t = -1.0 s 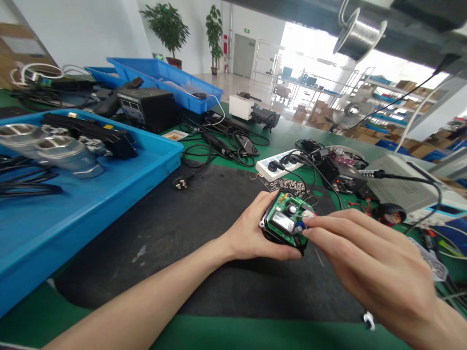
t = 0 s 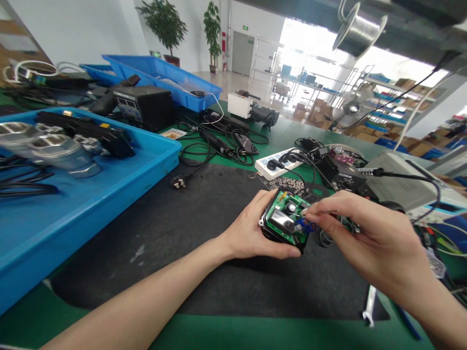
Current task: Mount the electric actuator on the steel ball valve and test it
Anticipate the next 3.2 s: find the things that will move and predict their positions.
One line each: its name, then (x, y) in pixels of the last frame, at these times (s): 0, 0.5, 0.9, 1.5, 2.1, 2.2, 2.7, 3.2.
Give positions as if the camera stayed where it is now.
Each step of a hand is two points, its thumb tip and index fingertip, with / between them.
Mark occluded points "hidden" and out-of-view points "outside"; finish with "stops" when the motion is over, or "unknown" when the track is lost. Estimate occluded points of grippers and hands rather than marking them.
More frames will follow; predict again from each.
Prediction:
black electric actuator with green circuit board: (287, 222) (287, 222) (286, 222) (287, 223) (286, 223) (286, 222) (294, 229) (296, 238)
thin metal hex key: (324, 214) (324, 211) (324, 208) (301, 213) (305, 214) (310, 214) (324, 239) (326, 261)
left hand: (298, 259)/(290, 196) (298, 259)/(290, 198) (297, 259)/(289, 196) (298, 259)/(291, 198) (298, 259)/(290, 195) (298, 258)/(290, 193) (300, 274)/(284, 196) (304, 288)/(288, 202)
right hand: (318, 220)/(313, 215) (322, 221)/(313, 218) (316, 217)/(312, 216) (310, 206)/(313, 206) (307, 202)/(310, 197) (313, 203)/(314, 196) (325, 251)/(323, 240) (318, 204)/(315, 202)

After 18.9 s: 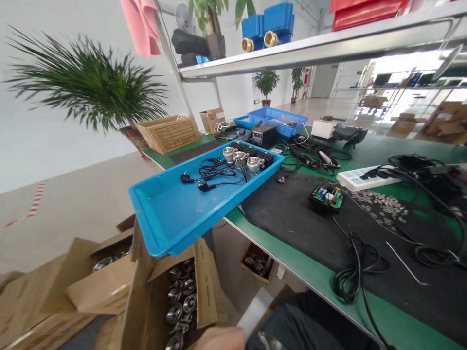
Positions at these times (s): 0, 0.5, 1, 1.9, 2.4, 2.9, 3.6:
steel ball valve: hidden hidden (444, 263) (388, 233) (398, 229) (386, 225) (391, 224)

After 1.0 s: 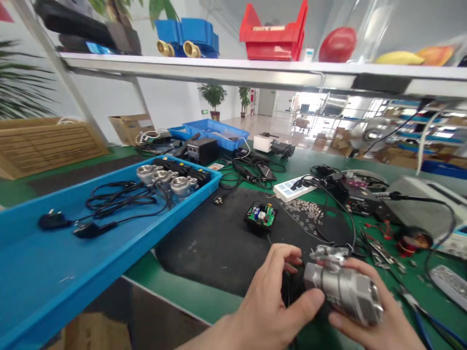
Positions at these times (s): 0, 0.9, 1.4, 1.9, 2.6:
steel ball valve: (340, 288) (310, 247) (316, 243) (307, 241) (310, 239)
left hand: (320, 302)/(307, 263) (311, 240)/(305, 242) (315, 251)/(312, 229) unknown

